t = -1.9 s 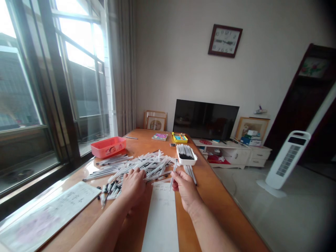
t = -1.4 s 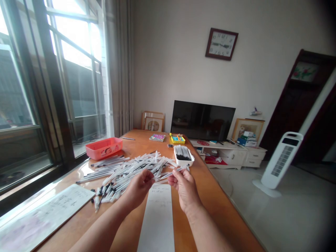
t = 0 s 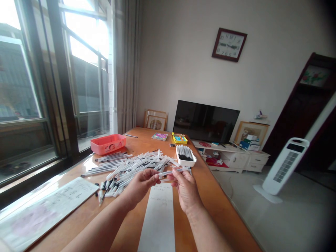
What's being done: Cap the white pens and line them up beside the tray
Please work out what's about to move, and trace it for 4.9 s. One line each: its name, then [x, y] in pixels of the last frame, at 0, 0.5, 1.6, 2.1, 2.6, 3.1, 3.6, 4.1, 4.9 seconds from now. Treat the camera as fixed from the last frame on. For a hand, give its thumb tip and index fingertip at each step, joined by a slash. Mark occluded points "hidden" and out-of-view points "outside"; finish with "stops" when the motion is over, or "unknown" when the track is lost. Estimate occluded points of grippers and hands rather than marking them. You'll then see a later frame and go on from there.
white pen: [173, 172] [172, 173] [169, 171] [169, 172] [199, 171] [194, 176] stops
left hand: [160, 176]/[161, 179] [159, 176]/[160, 180] [154, 170]/[156, 171] [156, 174]/[157, 173] [149, 166]/[149, 168] [148, 166]/[147, 167] [145, 164]/[145, 167] [141, 163]/[140, 165] [133, 183]/[133, 182]
right hand: [176, 169]/[174, 170] [174, 169]/[173, 171] [177, 169]/[176, 169] [186, 166]/[183, 168] [204, 174]/[205, 176] [199, 182]/[198, 182] [197, 181]/[196, 177] [197, 180]/[196, 178] [190, 174]/[187, 174]

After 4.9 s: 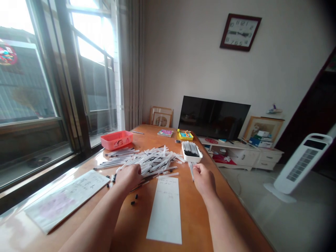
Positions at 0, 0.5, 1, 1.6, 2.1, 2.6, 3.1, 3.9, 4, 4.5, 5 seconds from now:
white pen: hidden hidden [169, 172] [175, 173] [176, 173] [171, 170] [168, 172] [169, 172] [169, 171] [163, 170] [162, 171]
thin black ink refill: [143, 184] [143, 184] [143, 184] [143, 184] [144, 176] [145, 168] [146, 162] [152, 163] [156, 164] [155, 164] hidden
right hand: [196, 169]/[193, 169] [192, 168]/[189, 171] [175, 170]/[171, 173] [183, 165]/[182, 171] [183, 166]/[182, 171] [179, 171]/[180, 171] [177, 173]/[177, 173] [175, 172]/[176, 172] [174, 173]/[174, 172] [169, 176]/[169, 174] [165, 181]/[163, 182]

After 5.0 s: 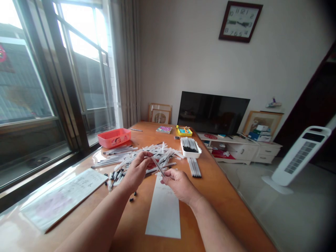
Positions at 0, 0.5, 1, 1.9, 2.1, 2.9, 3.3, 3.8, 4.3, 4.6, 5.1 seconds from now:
small black pen tip: [135, 193] [135, 193] [140, 181] [147, 160] [148, 160] [147, 165] [146, 166] [147, 160] [144, 158] [142, 158] [141, 155]
left hand: [153, 158]/[153, 156] [145, 170]/[146, 170] [136, 194]/[138, 191] [148, 163]/[147, 160] [147, 163]/[147, 160] [147, 167]/[147, 165] [146, 169]/[146, 166] [147, 159]/[146, 156] [145, 155]/[149, 157] [144, 155]/[148, 158] [143, 153]/[143, 155]
right hand: [162, 178]/[161, 178] [164, 179]/[164, 178] [166, 176]/[166, 176] [164, 180]/[162, 179] [164, 182]/[161, 181] [165, 181]/[163, 181] [167, 175]/[166, 174] [166, 170]/[165, 173] [166, 169]/[163, 172] stops

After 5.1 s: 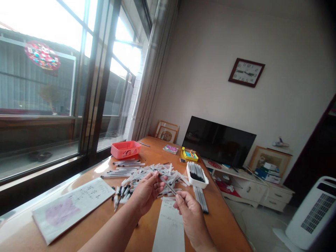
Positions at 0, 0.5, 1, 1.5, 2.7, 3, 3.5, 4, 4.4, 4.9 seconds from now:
white pen: [171, 188] [172, 189] [171, 188] [171, 189] [170, 188] [171, 187] [171, 187] [184, 190] [185, 193] [192, 199]
left hand: [160, 173]/[159, 175] [162, 174]/[164, 173] [161, 174]/[161, 177] [161, 174]/[160, 179] [162, 175]/[163, 175] [163, 175]/[164, 175] [161, 174]/[162, 174] [174, 191]/[171, 193] [174, 194]/[172, 197] [149, 189]/[150, 188]
right hand: [179, 195]/[175, 196] [181, 194]/[177, 208] [179, 195]/[177, 199] [182, 193]/[175, 203] [180, 194]/[176, 203] [184, 192]/[178, 203] [186, 190]/[176, 200] [189, 189]/[185, 189] [189, 190]/[184, 190] [194, 190]/[192, 196]

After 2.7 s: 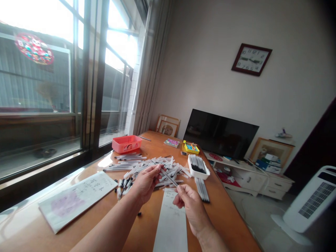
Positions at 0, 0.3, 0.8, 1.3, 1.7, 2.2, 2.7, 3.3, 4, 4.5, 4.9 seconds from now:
white pen: [171, 180] [172, 179] [172, 179] [185, 181] [186, 184] [193, 189] [194, 190] [193, 190] [177, 190] [174, 190] [176, 187]
translucent pen cap: hidden hidden hidden hidden hidden hidden hidden hidden [165, 177] [168, 183] [171, 181]
left hand: [162, 167]/[164, 167] [164, 167]/[165, 167] [162, 166]/[162, 167] [175, 183]/[172, 184] [175, 186]/[173, 188] [150, 181]/[151, 180] [144, 187]/[145, 187] [147, 183]/[147, 184] [165, 176]/[165, 178] [170, 179]/[169, 181] [173, 177]/[172, 178]
right hand: [180, 185]/[177, 194] [184, 183]/[179, 194] [187, 181]/[177, 191] [189, 180]/[186, 180] [189, 181]/[185, 182] [194, 181]/[193, 187] [194, 180]/[193, 187] [192, 181]/[190, 189] [179, 195]/[175, 194] [176, 196]/[170, 193] [177, 192]/[172, 191]

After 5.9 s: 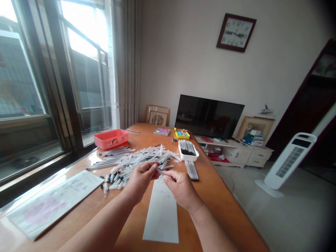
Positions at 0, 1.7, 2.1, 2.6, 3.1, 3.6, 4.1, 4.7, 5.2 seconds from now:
white pen: [163, 174] hidden [198, 171] [197, 170] [195, 170] [194, 169] hidden hidden hidden
left hand: [159, 165]/[160, 165] [147, 157]/[145, 157] [147, 157]/[145, 157] [144, 156]/[142, 156] [142, 156]/[139, 155] [142, 155]/[140, 154] [144, 157]/[142, 156] stops

